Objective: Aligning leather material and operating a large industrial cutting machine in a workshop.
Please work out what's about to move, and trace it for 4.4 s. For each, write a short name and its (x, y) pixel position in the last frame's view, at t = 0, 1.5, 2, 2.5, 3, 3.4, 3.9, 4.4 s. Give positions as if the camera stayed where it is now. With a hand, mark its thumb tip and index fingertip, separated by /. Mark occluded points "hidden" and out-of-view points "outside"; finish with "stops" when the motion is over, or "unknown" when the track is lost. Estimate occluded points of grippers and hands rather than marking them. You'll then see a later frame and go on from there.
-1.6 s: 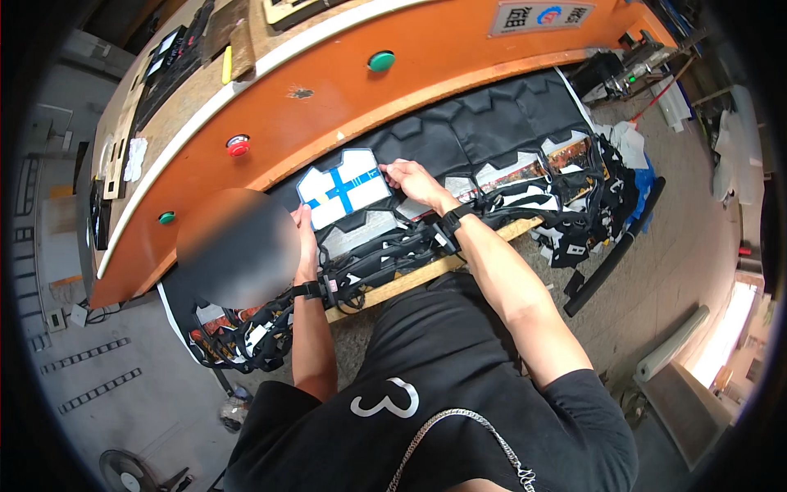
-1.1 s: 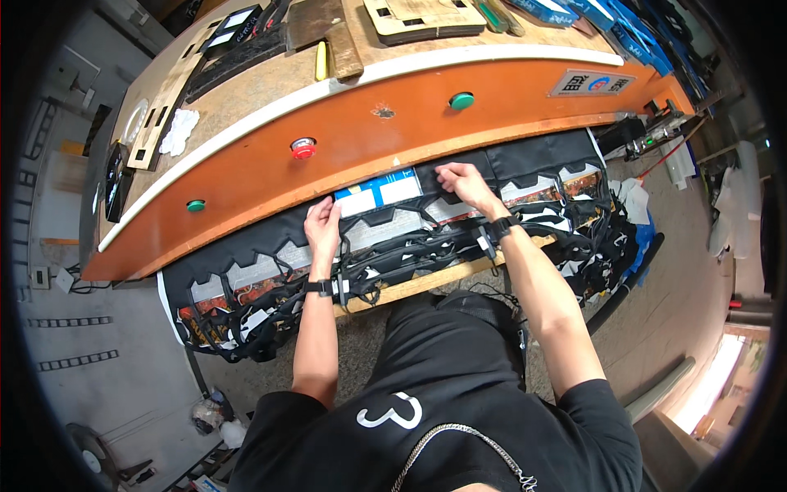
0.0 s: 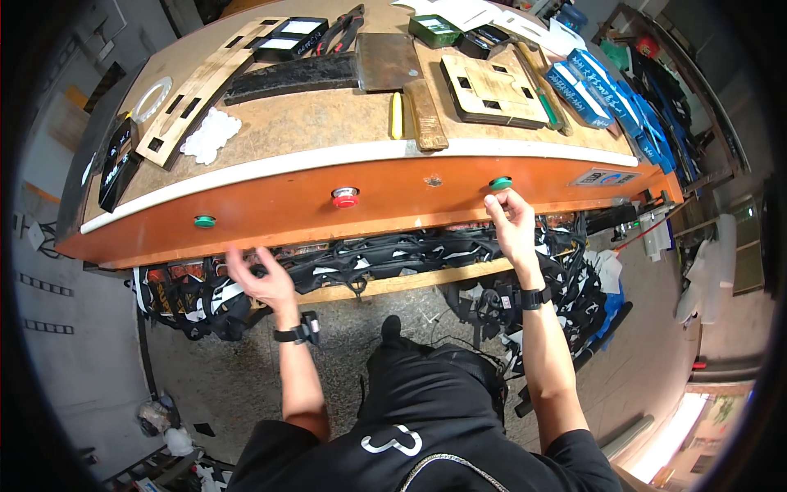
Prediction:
white cutting die with blue cross: (378, 212) (378, 212) (378, 212) (378, 212) (397, 245) (400, 268) (399, 275) (376, 259)
sliding wooden board covered with black leather: (381, 264) (423, 238) (418, 261) (388, 291) (366, 327) stops
left hand: (258, 253)/(238, 246) (362, 299)/(334, 262) (355, 332)/(339, 297) (351, 352)/(345, 329) (354, 264)/(344, 254) (362, 288)/(356, 281) (360, 290)/(353, 286) (325, 280)/(322, 274)
right hand: (486, 198)/(493, 211) (458, 443)/(455, 445) (471, 424)/(467, 425) (502, 365)/(500, 365) (455, 272)/(461, 262) (437, 279)/(441, 273) (436, 285)/(439, 280) (420, 276)/(425, 270)

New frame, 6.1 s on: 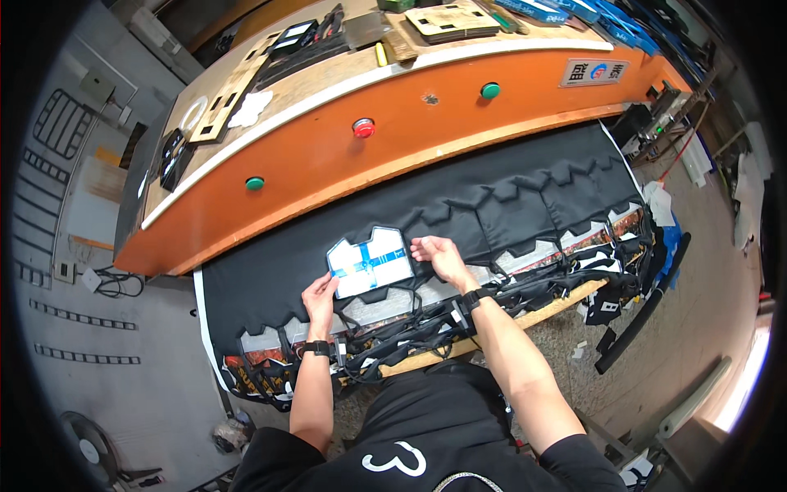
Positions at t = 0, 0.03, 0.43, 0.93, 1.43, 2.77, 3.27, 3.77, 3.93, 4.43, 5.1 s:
sliding wooden board covered with black leather: (430, 285) (430, 285) (430, 285) (430, 285) (430, 285) (445, 322) (430, 324) (446, 320) (442, 317) (428, 311) (405, 303)
left hand: (337, 279)/(332, 272) (336, 280)/(332, 272) (336, 279)/(333, 271) (340, 275)/(335, 267) (330, 296)/(324, 287) outside/(402, 486) unknown
right hand: (422, 237)/(413, 242) (421, 239)/(412, 243) (416, 245)/(408, 246) (420, 240)/(411, 242) (452, 244)/(448, 245) (481, 324)/(483, 307) (474, 327)/(477, 296) (468, 335)/(480, 299) (469, 335)/(484, 301) (464, 332)/(491, 302) (468, 328)/(493, 307)

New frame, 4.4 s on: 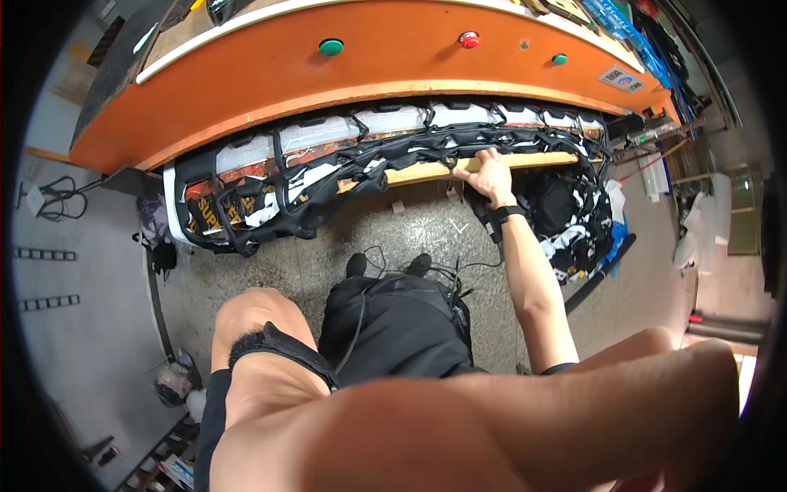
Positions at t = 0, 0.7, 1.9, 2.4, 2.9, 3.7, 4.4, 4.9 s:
sliding wooden board covered with black leather: (430, 143) (408, 141) (420, 122) (411, 117) stops
left hand: outside/(629, 469) (147, 39)/(567, 119) unknown

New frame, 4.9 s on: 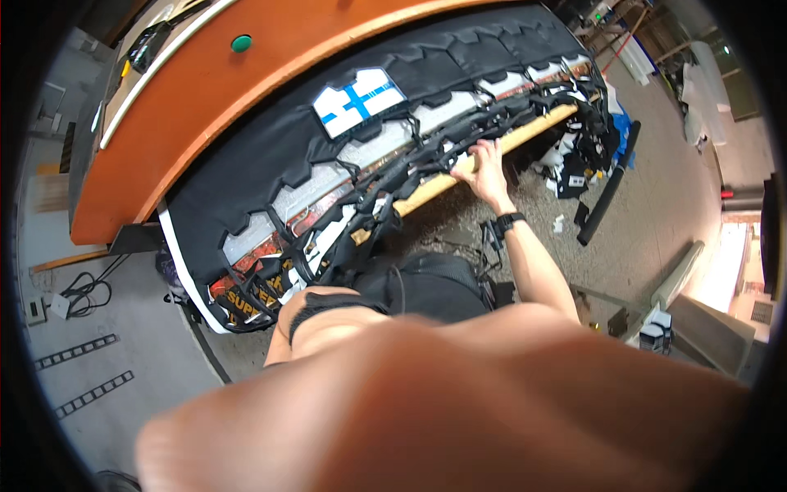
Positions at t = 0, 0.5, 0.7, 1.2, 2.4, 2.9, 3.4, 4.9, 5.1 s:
white cutting die with blue cross: (358, 102) (358, 102) (358, 102) (358, 102) (358, 102) (358, 102) (355, 100) (351, 86) (319, 98)
left hand: outside/(537, 486) outside outside (669, 426)/(626, 420) unknown
right hand: (453, 174)/(473, 151) (453, 174)/(472, 150) (452, 175)/(473, 151) (454, 173)/(473, 151) (454, 171)/(473, 152) (456, 171)/(474, 152) (449, 123)/(460, 120) (411, 82)/(413, 79) (377, 91)/(379, 86)

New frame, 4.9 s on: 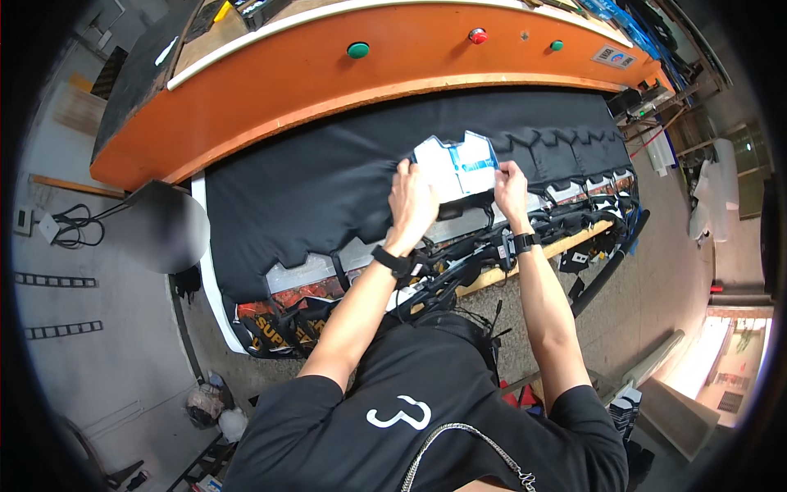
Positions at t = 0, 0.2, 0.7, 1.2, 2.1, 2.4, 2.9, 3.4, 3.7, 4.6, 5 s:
white cutting die with blue cross: (456, 169) (424, 169) (366, 195) (368, 199) (373, 200) (373, 199) (371, 196) (370, 193) (371, 192) hidden hidden
left hand: (426, 184)/(417, 171) (387, 187)/(383, 182) (325, 215)/(324, 206) (331, 218)/(329, 207) (345, 242)/(327, 207) (342, 240)/(327, 213) (344, 237)/(327, 207) (348, 230)/(331, 205) (350, 226)/(333, 200) (414, 240)/(407, 236) (410, 236)/(404, 234)
right hand: (498, 172)/(499, 168) (470, 173)/(472, 168) (408, 197)/(411, 189) (409, 201)/(410, 191) (436, 211)/(412, 188) (432, 207)/(409, 190) (430, 208)/(410, 189) (432, 202)/(414, 183) (431, 197)/(415, 178) (593, 187)/(603, 171) (602, 178)/(607, 165)

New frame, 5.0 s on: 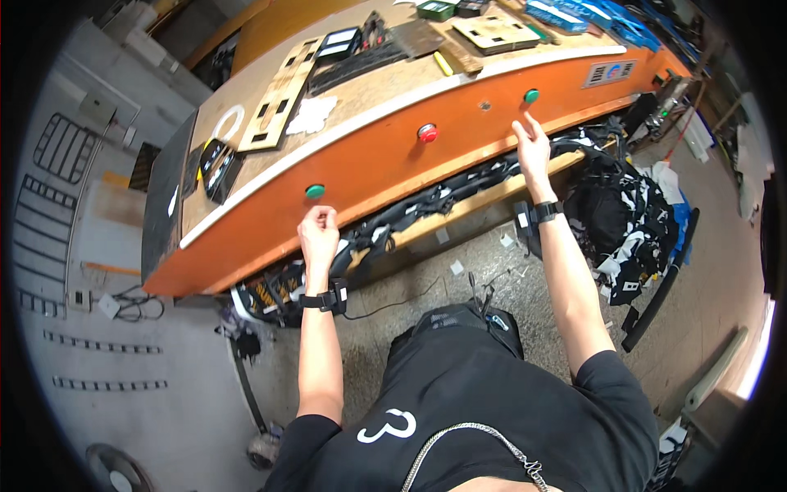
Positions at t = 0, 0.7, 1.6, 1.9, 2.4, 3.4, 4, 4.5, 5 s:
white cutting die with blue cross: hidden hidden (343, 198) (343, 198) (363, 216) (353, 206) (303, 236) stops
sliding wooden board covered with black leather: (430, 207) (428, 208) (367, 205) (337, 205) stops
left hand: (332, 213)/(332, 215) (363, 272)/(351, 243) (334, 295)/(341, 265) (294, 225)/(299, 220) (343, 231)/(338, 229) (328, 225)/(328, 223) (283, 253)/(285, 250) (288, 258)/(286, 250) (292, 269)/(286, 251)
right hand: (508, 127)/(518, 116) (402, 249)/(403, 218) (400, 226)/(422, 223) (386, 197)/(398, 190) (393, 206)/(397, 205) (384, 195)/(388, 192) (327, 226)/(331, 225) (346, 217)/(341, 226) (343, 218)/(338, 226)

